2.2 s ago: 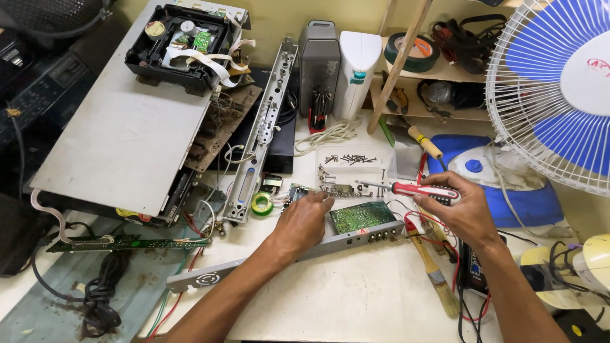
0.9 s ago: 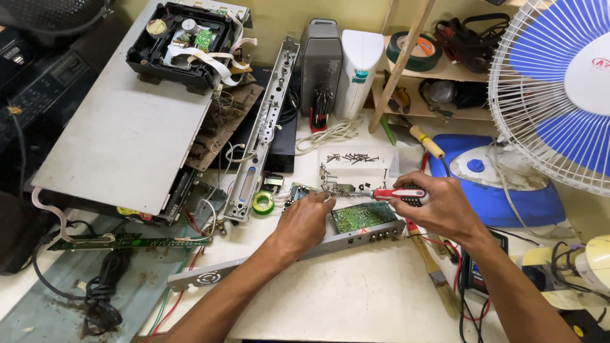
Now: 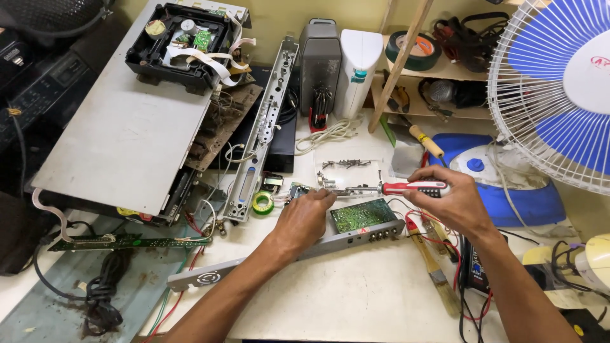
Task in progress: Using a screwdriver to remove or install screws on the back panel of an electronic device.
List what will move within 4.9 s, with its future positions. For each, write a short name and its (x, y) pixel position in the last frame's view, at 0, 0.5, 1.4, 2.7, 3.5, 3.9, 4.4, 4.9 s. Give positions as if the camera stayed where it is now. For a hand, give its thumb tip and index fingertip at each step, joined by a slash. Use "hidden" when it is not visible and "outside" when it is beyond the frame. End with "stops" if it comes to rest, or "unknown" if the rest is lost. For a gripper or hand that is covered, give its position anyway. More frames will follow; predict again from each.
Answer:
red and white screwdriver: (400, 188) (406, 182) (411, 179) (419, 185) (419, 186) (418, 185) (416, 193) (414, 199)
clear plastic tray of screws: (350, 177) (362, 180) stops
small dark screw: hidden hidden (349, 167) (358, 175) (359, 176) (359, 175) (357, 180) (356, 181)
left hand: (319, 210)/(335, 201) (331, 194)/(336, 182) (345, 176)/(348, 170) (359, 181)/(358, 174) (359, 182)/(359, 173) (359, 180)/(359, 173) (357, 181)/(359, 173) (359, 188)/(367, 172)
right hand: (407, 194)/(409, 178) (416, 184)/(419, 174) (421, 181)/(424, 172) (434, 190)/(436, 177) (433, 189)/(436, 178) (433, 188)/(436, 179) (428, 196)/(429, 186) (424, 213)/(426, 194)

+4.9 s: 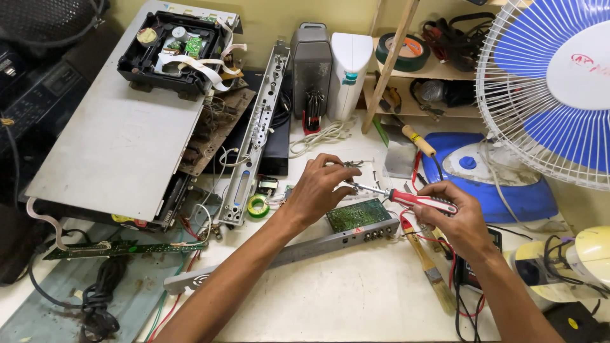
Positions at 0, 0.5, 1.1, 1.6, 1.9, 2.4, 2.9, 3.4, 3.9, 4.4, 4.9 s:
red and white screwdriver: (407, 198) (431, 225) (452, 250) (438, 224) (429, 225) (425, 223) stops
small dark screw: (349, 182) (377, 200) (383, 219) (379, 215) stops
left hand: (352, 189)/(359, 172) (353, 250)/(344, 217) (347, 234)/(344, 222) (336, 225)/(332, 218) stops
right hand: (416, 211)/(418, 193) (442, 235)/(439, 220) (466, 265)/(469, 249) (453, 238)/(453, 216) (442, 238)/(443, 219) (440, 238)/(438, 217) (433, 243)/(436, 221) (434, 247)/(435, 223) stops

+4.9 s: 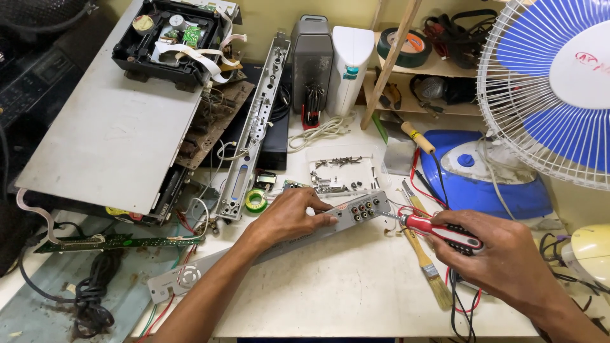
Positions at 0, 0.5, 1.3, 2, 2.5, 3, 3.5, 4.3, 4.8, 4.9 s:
red and white screwdriver: (423, 224) (410, 216) (400, 194) (394, 202) stops
right hand: (432, 241)/(434, 223) (420, 229)/(412, 216) (404, 207)/(399, 188) (414, 221)/(391, 207) (403, 215)/(401, 199) (400, 213)/(404, 199) (397, 207)/(408, 191) (421, 217)/(411, 200) (396, 209)/(404, 193) (392, 209)/(405, 182)

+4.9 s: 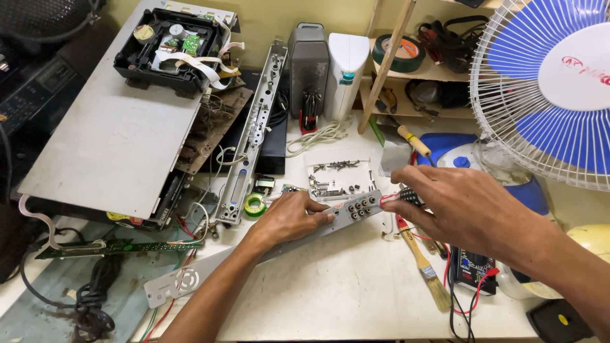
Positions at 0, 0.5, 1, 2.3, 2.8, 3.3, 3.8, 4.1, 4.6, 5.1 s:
right hand: (388, 210)/(400, 183) (405, 216)/(398, 185) (410, 215)/(403, 199) (400, 217)/(406, 206) (404, 216)/(408, 208) (403, 213)/(413, 207) (405, 213)/(406, 202) (389, 218)/(406, 200) (391, 224)/(397, 193) (388, 219)/(406, 199)

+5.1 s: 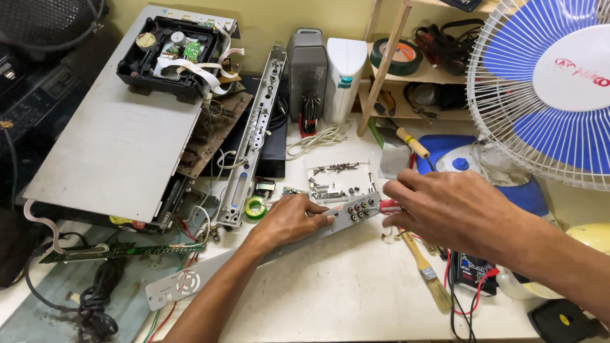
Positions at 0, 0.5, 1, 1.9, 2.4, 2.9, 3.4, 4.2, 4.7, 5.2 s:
red and white screwdriver: (389, 206) (390, 206) (386, 207) (389, 212) (389, 209) (432, 182) (431, 197) (402, 209) (413, 200) (401, 199)
gray metal back panel with attached circuit board: (277, 250) (277, 249) (276, 250) (276, 251) (275, 249) (276, 246) (279, 240) (291, 235) (304, 221) (294, 227)
left hand: (332, 220)/(330, 218) (332, 220)/(329, 217) (332, 221)/(330, 218) (331, 222)/(329, 220) (331, 221)/(329, 217) (328, 217)/(327, 212) (319, 211)/(324, 205) (320, 206)/(329, 195) (290, 207)/(310, 198) (286, 212)/(305, 202)
right hand: (386, 221)/(404, 200) (385, 216)/(406, 201) (381, 212)/(406, 205) (400, 224)/(400, 211) (384, 216)/(401, 208) (444, 199)/(446, 173) (408, 201)/(419, 191) (380, 209)/(383, 195) (394, 202)/(400, 190) (381, 205)/(386, 192)

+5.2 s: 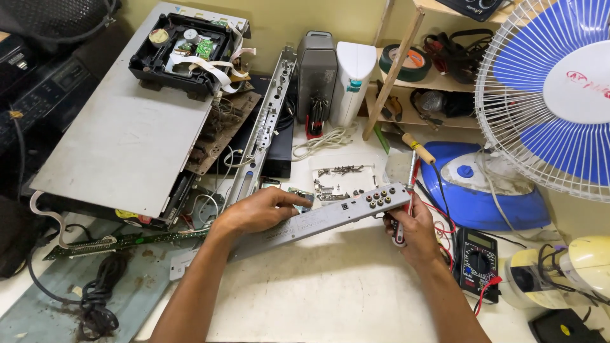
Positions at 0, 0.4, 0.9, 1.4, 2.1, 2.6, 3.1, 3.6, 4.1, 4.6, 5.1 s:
red and white screwdriver: (408, 203) (419, 200) (440, 199) (446, 198) (452, 197) (456, 199) (430, 214) (376, 267) (371, 258) stops
gray metal back panel with attached circuit board: (300, 227) (315, 223) (335, 217) (339, 214) (341, 218) (342, 230) stops
left hand: (294, 211)/(313, 202) (294, 211)/(318, 197) (292, 215)/(315, 199) (300, 239)/(321, 199) (312, 239)/(326, 216) (316, 238)/(331, 227) (314, 231)/(339, 218) (316, 230)/(338, 219) (310, 231)/(336, 221) (303, 227)/(334, 212) (285, 218)/(294, 199)
right hand: (387, 207)/(393, 195) (401, 203)/(407, 191) (428, 198)/(434, 190) (428, 195)/(435, 190) (433, 197)/(446, 190) (437, 199)/(458, 183) (410, 217)/(420, 201) (371, 273)/(369, 261) (368, 268)/(366, 249) (365, 269)/(364, 249) (360, 259)/(360, 242)

